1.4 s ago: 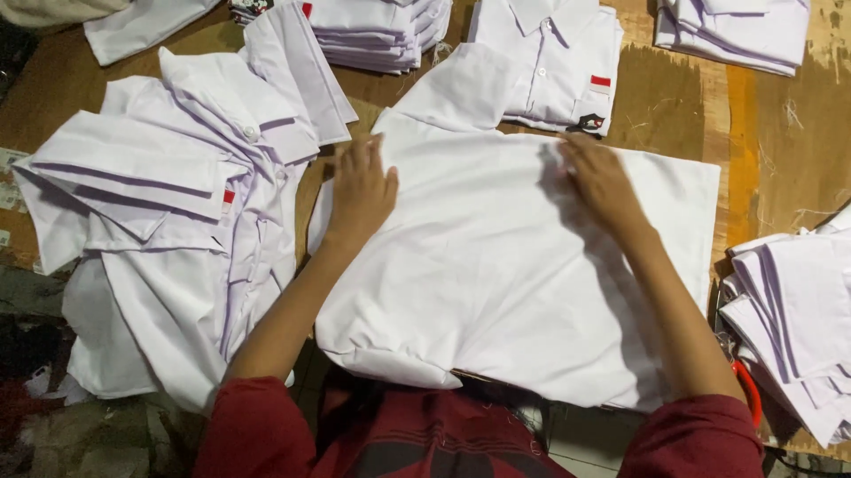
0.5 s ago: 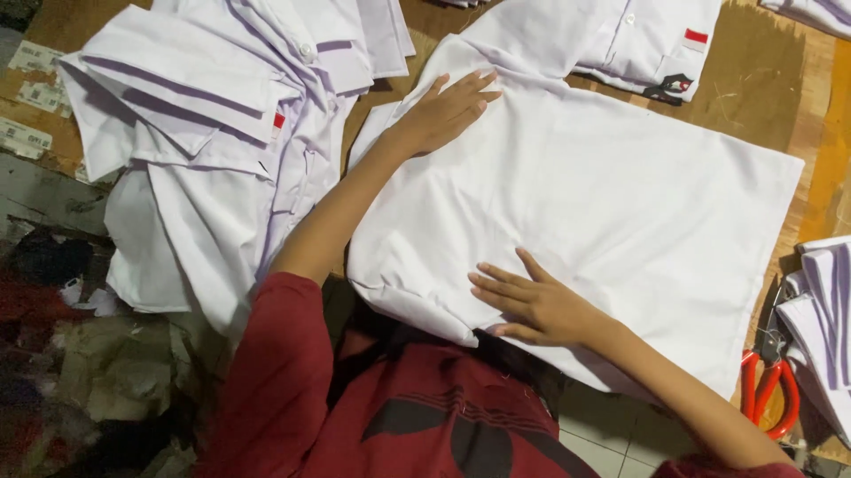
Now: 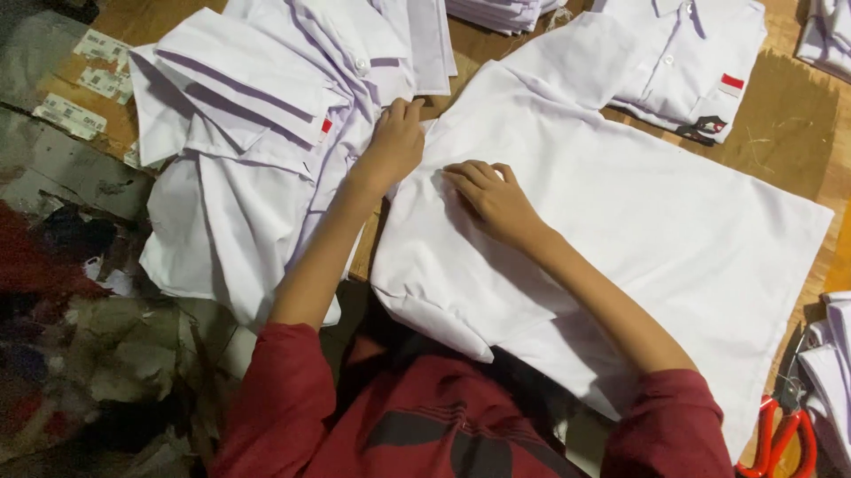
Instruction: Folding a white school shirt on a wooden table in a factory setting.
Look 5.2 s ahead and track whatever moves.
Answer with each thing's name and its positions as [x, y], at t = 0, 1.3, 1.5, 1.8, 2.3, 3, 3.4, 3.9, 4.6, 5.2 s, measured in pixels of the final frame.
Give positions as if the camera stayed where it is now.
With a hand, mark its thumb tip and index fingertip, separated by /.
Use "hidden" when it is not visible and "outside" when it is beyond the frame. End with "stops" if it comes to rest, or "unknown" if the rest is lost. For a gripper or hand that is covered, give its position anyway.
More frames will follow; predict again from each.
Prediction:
white short-sleeved school shirt: [585, 252] [584, 244] [585, 248] [580, 253] [589, 252] [563, 245] [555, 242] [580, 250] stops
left hand: [419, 128]/[422, 102] [428, 125]/[435, 115] [445, 127]/[446, 106] [510, 80]/[482, 46] [493, 57]/[481, 66] [606, 208]/[630, 199] [605, 206]/[631, 197] [602, 206]/[629, 185] [496, 90]/[491, 64] [498, 63]/[493, 51]
right hand: [458, 196]/[445, 180] [391, 298]/[387, 289] [530, 209]/[525, 197] [726, 177]/[729, 165] [822, 211]/[842, 201] [807, 219]/outside [835, 214]/outside [718, 174]/[742, 158] [719, 188]/[726, 162] [734, 191]/[750, 182]

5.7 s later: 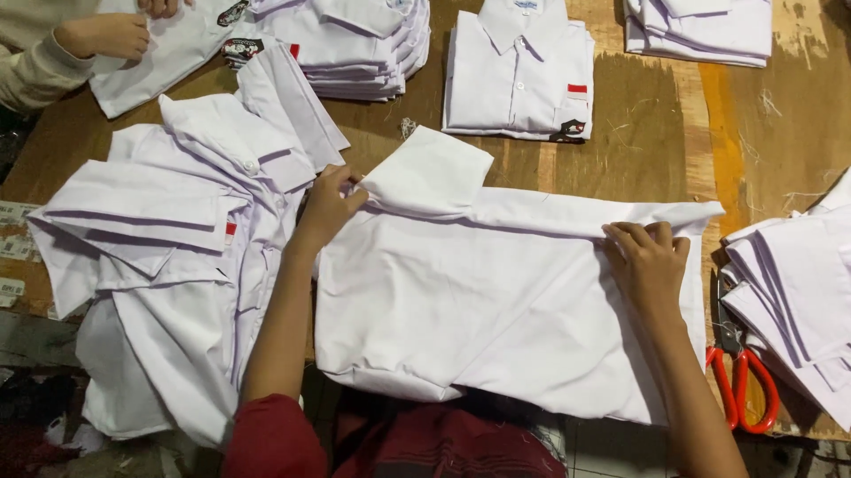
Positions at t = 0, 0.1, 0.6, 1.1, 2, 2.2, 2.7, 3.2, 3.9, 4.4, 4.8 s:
left hand: [366, 195]/[363, 187] [365, 201]/[360, 195] [374, 204]/[385, 159] [472, 235]/[490, 226] [474, 231]/[489, 221] [473, 231]/[488, 221] [470, 231]/[482, 223] [469, 230]/[482, 224] [359, 146]/[376, 170] [375, 189]/[374, 173] [379, 183]/[378, 174]
right hand: [605, 237]/[605, 228] [599, 243]/[607, 233] [648, 263]/[650, 247] [669, 280]/[665, 240] [669, 250]/[704, 229] [631, 255]/[661, 237] [543, 219]/[534, 191] [540, 219]/[537, 191] [458, 191]/[475, 186] [446, 272]/[424, 259] [450, 304]/[427, 292]

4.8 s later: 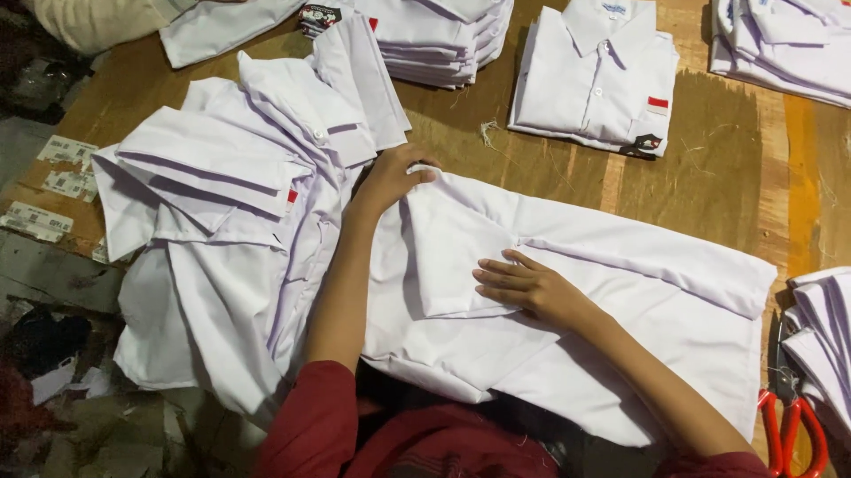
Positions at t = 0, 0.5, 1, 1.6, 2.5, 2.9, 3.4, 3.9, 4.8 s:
white short-sleeved school shirt: [558, 305] [548, 300] [550, 310] [553, 308] [541, 301] [544, 302] [549, 303] stops
left hand: [442, 174]/[442, 165] [420, 235]/[447, 226] [433, 220]/[432, 191] [386, 173]/[387, 165] [394, 177]/[393, 172] [400, 183]/[403, 172] [426, 223]/[422, 189] [418, 229]/[412, 199] [460, 226]/[469, 192]
right hand: [500, 308]/[479, 292] [512, 245]/[502, 241] [514, 214]/[541, 182] [448, 174]/[444, 167] [409, 141]/[414, 151] [439, 237]/[434, 207] [508, 215]/[526, 215] [501, 210]/[526, 211] [507, 235]/[513, 224]

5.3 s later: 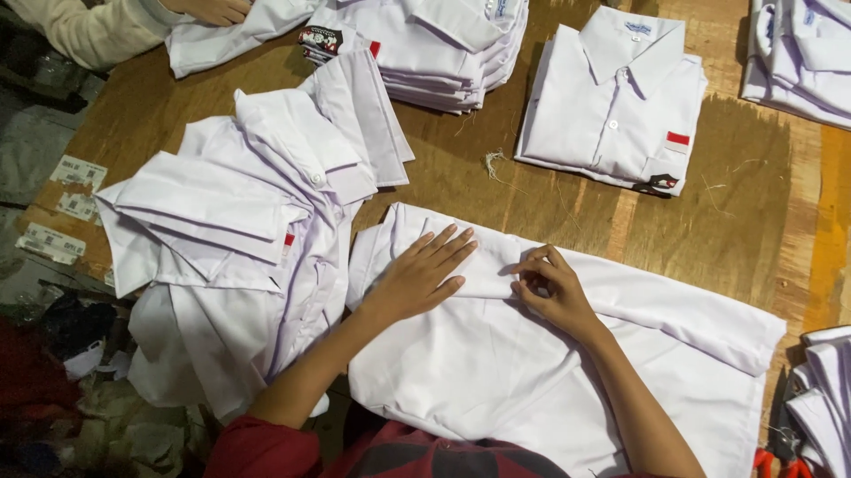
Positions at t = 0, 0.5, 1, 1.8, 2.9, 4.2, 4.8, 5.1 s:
left hand: [463, 278]/[478, 244] [470, 266]/[472, 228] [386, 215]/[386, 209] [390, 209]/[388, 208] [393, 212]/[400, 202] [386, 215]/[399, 206] [386, 207]/[386, 196] [396, 204]/[392, 198]
right hand: [514, 283]/[511, 271] [483, 292]/[481, 257] [438, 229]/[435, 220] [399, 201]/[406, 202] [418, 208]/[428, 210] [398, 220]/[409, 222] [457, 227]/[437, 223] [427, 314]/[418, 270]

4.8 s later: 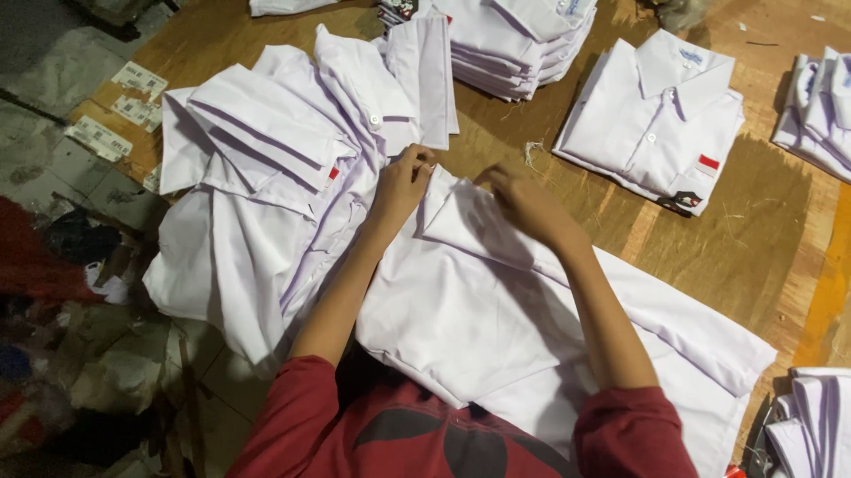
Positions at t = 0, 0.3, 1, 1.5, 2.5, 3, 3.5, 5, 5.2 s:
left hand: [428, 166]/[430, 156] [437, 166]/[434, 160] [489, 212]/[487, 208] [483, 257]/[503, 243] [545, 249]/[544, 252] [547, 243]/[551, 243] [542, 241]/[545, 241] [557, 279]/[559, 275] [554, 286]/[556, 280]
right hand: [493, 194]/[475, 187] [445, 273]/[446, 229] [495, 267]/[479, 239] [586, 302]/[599, 278] [597, 283]/[595, 286] [597, 277]/[596, 268] [564, 262]/[563, 260] [715, 362]/[706, 341] [693, 365]/[695, 350]

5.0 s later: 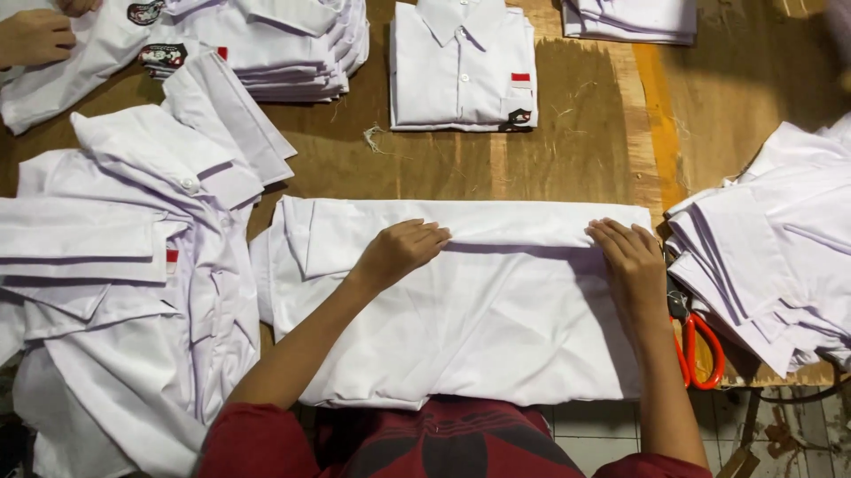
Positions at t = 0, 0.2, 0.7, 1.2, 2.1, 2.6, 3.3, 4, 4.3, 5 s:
white short-sleeved school shirt: [465, 303] [456, 302] [457, 305] [457, 303] [456, 258] [459, 258] [459, 258] [455, 260] [448, 257] [462, 265]
left hand: [445, 243]/[444, 238] [446, 250]/[445, 244] [466, 241]/[481, 225] [452, 218]/[456, 208] [413, 152]/[397, 159] [462, 206]/[477, 179] [448, 235]/[459, 230] [325, 311]/[316, 302] [411, 334]/[423, 317] [348, 317]/[358, 305]
right hand: [602, 243]/[586, 229] [591, 254]/[586, 241] [556, 253]/[548, 231] [563, 231]/[559, 220] [558, 156]/[570, 158] [588, 213]/[597, 191] [569, 254]/[559, 239] [629, 330]/[646, 325] [635, 326]/[651, 332] [617, 327]/[622, 317]

